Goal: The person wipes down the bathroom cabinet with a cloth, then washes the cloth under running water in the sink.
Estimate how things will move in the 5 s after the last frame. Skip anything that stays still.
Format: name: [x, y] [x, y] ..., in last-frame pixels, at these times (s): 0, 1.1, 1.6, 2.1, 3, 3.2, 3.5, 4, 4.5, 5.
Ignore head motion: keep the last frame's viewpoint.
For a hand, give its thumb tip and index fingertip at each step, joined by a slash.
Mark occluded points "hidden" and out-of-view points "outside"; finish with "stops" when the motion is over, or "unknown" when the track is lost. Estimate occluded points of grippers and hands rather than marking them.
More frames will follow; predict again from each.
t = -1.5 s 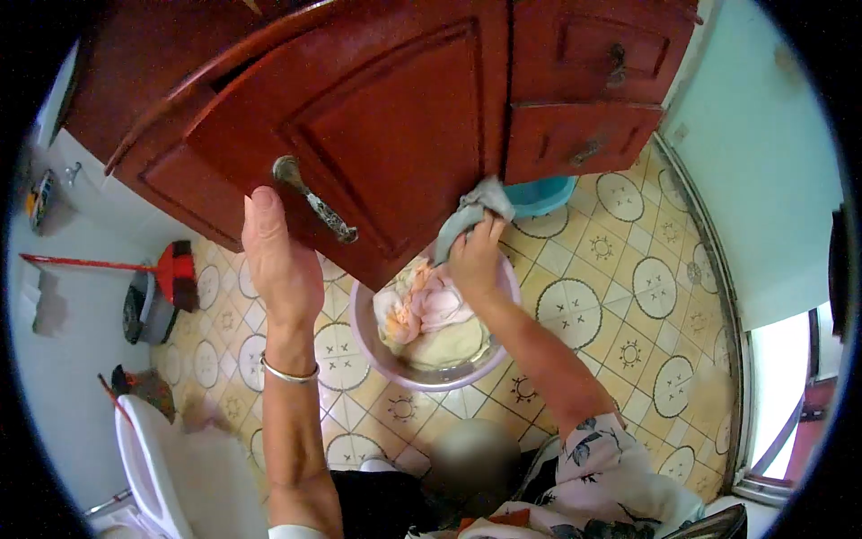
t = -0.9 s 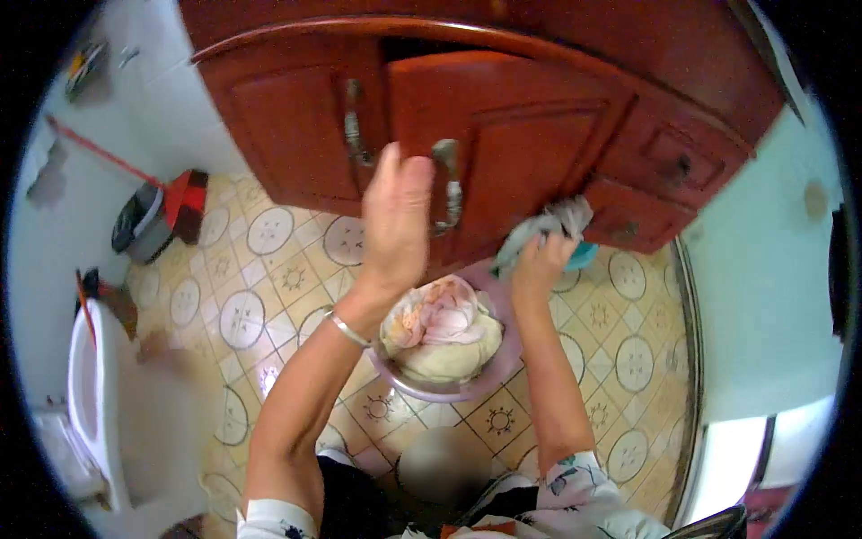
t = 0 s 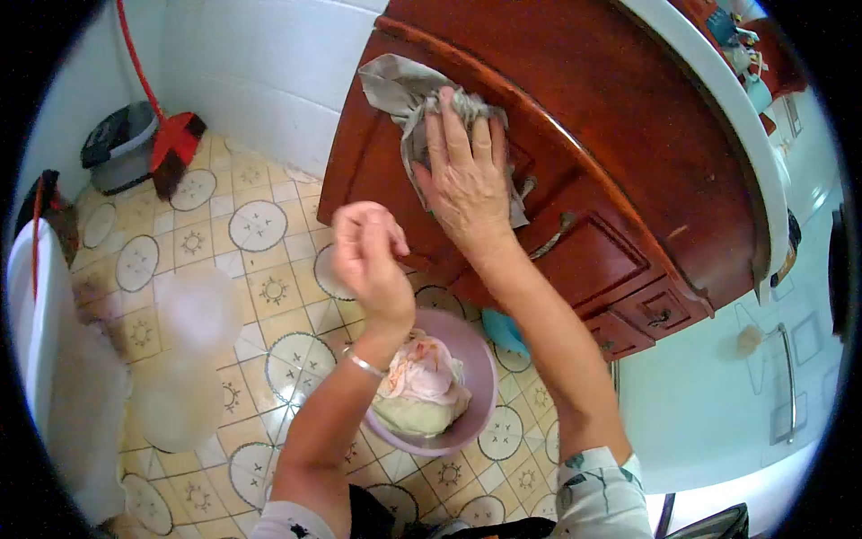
gray and green cleaning cloth: [428, 115] [354, 88] [430, 120] [458, 177] [599, 222] [654, 293] [656, 293] [434, 209] [398, 240] [372, 305]
left hand: [376, 218]/[387, 225] [218, 498]/[291, 495] [254, 307]/[327, 340] [522, 384]/[528, 369] [566, 390]/[576, 388] [552, 380]/[561, 378] [547, 376]/[550, 378] [617, 449]/[600, 439] [584, 481]/[562, 470] [584, 477]/[558, 467]
right hand: [434, 171]/[427, 128] [390, 130]/[369, 99] [445, 138]/[433, 106] [480, 198]/[465, 163] [626, 248]/[627, 221] [665, 291]/[681, 274] [673, 286]/[689, 264] [450, 94]/[452, 77] [429, 258]/[424, 228] [383, 278]/[387, 260]

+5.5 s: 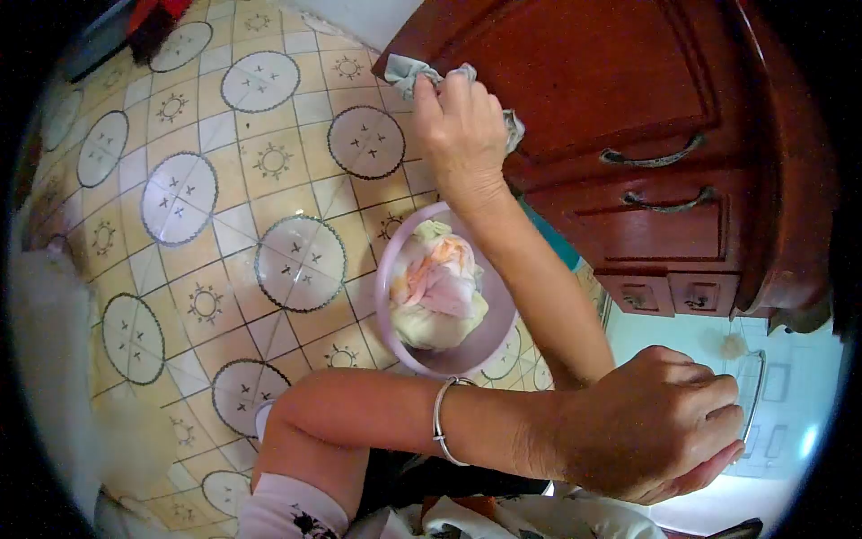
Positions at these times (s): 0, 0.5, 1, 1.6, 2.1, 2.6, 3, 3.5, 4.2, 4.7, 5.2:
gray and green cleaning cloth: [438, 84] [469, 11] [439, 117] [360, 90] [444, 127] [508, 211] [416, 106] [497, 184] [469, 218] [512, 219] [605, 32]
left hand: [717, 454]/[703, 440] [710, 488]/[696, 475] [691, 471]/[682, 453] [683, 425]/[672, 409] [677, 402]/[666, 390] [687, 432]/[671, 426] [685, 445]/[670, 431] [657, 457]/[654, 434] [654, 475]/[653, 450] [658, 469]/[654, 455] [658, 459]/[652, 448]
right hand: [433, 101]/[431, 86] outside [439, 161]/[419, 137] [356, 126]/[342, 104] [446, 147]/[443, 117] [510, 222]/[502, 195] [421, 133]/[415, 122] [501, 224]/[496, 204] [479, 247]/[480, 239] [495, 247]/[495, 236] [604, 78]/[621, 52]

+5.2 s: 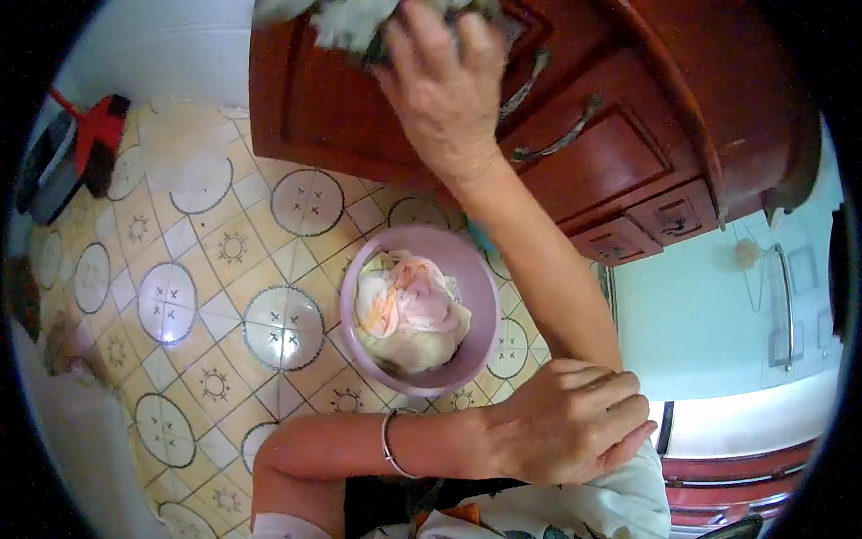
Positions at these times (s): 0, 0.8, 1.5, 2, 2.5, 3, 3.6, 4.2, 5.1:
gray and green cleaning cloth: [370, 24] [300, 34] [475, 206] [541, 240] [487, 215] [654, 192] [589, 214] [537, 249] [408, 178]
left hand: [637, 431]/[622, 421] [646, 467]/[635, 459] [600, 418]/[603, 406] [587, 422]/[587, 413] [577, 407]/[572, 398] [571, 395]/[568, 388] [549, 393]/[545, 386] [494, 411]/[491, 401] [420, 395]/[412, 401]
right hand: [399, 63]/[393, 31] [329, 84]/[322, 68] [489, 233]/[479, 220] [547, 257]/[553, 255] [502, 242]/[509, 238] [659, 184]/[668, 177] [614, 174]/[625, 160] [561, 251]/[564, 239] [428, 187]/[414, 175]

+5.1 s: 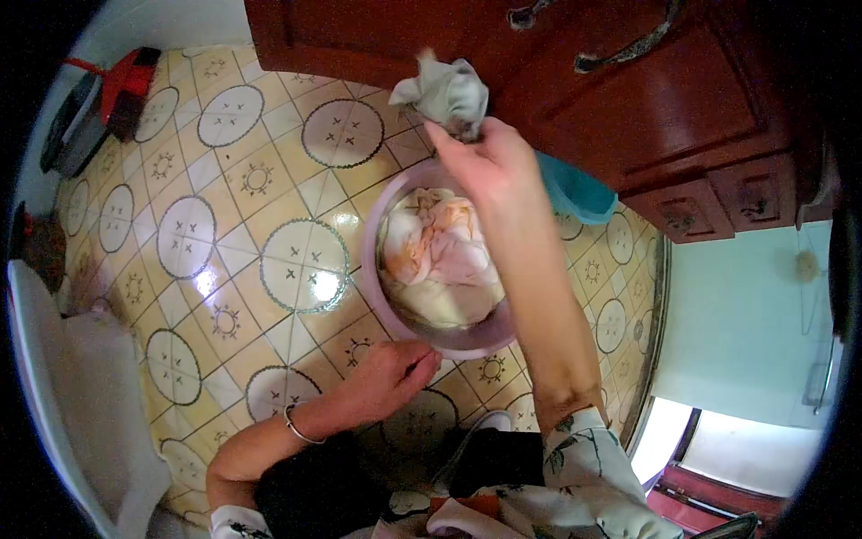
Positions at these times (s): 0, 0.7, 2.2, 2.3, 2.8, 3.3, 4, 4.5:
gray and green cleaning cloth: [444, 94] [578, 168] [765, 193] [754, 213] [720, 223] [708, 224] [618, 242] [626, 204]
left hand: [434, 360]/[424, 366] [388, 295]/[385, 284] unknown
right hand: [469, 106]/[452, 93] [585, 170]/[594, 155] [765, 209]/[776, 204] [761, 218]/[771, 215] [712, 215]/[718, 218] [709, 239]/[720, 236] [623, 243]/[638, 231] [621, 232]/[627, 217]

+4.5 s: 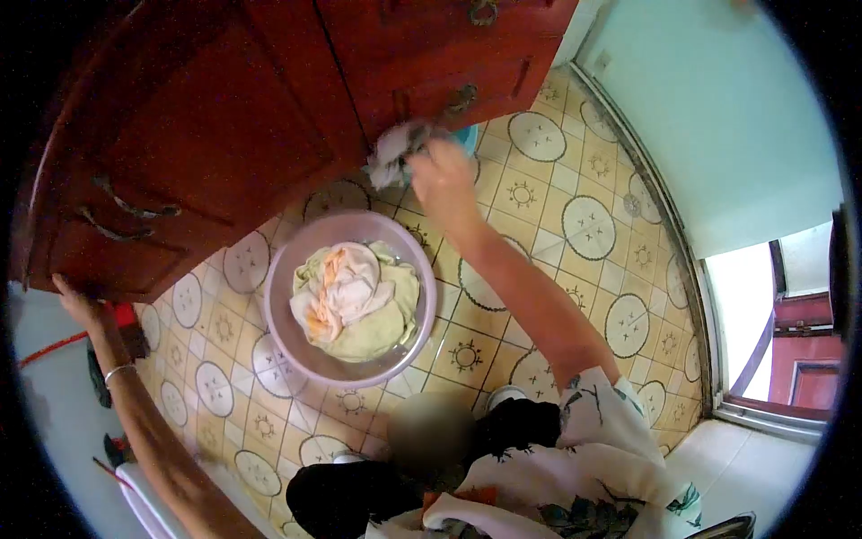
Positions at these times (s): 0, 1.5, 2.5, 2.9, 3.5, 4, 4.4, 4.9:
gray and green cleaning cloth: [400, 151] [488, 114] [362, 186] [438, 106] [417, 101] [416, 99] [417, 166] [426, 158]
left hand: [56, 275]/[67, 258] [75, 270]/[79, 256] [72, 280]/[77, 267] [72, 276]/[77, 264] [72, 282]/[77, 271] stops
right hand: [424, 178]/[413, 161] [491, 145]/[488, 122] [380, 181]/[384, 155] [433, 156]/[432, 130] [413, 143]/[412, 123] [422, 140]/[421, 104] [433, 192]/[419, 160] [442, 156]/[446, 135]

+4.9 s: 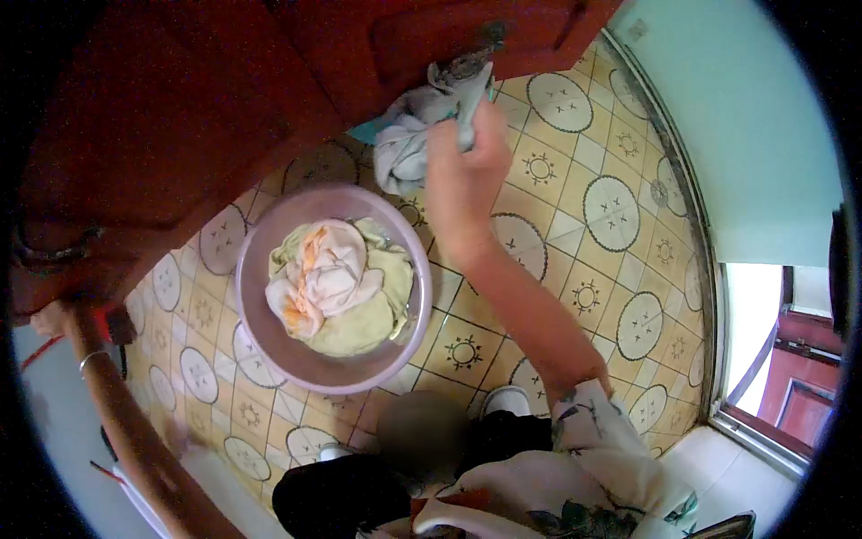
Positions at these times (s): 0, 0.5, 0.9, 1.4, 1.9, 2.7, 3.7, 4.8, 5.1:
gray and green cleaning cloth: [426, 128] [535, 80] [305, 209] [362, 15] hidden hidden [96, 288] hidden hidden
left hand: [43, 304]/[48, 289] [44, 308]/[49, 294] [46, 300]/[47, 299] [50, 295]/[52, 291] [42, 303]/[47, 290] [73, 348]/[73, 316] [160, 376]/[173, 355] unknown
right hand: [449, 125]/[455, 96] [530, 106]/[533, 63] [346, 239]/[320, 200] [380, 82]/[347, 16] unknown

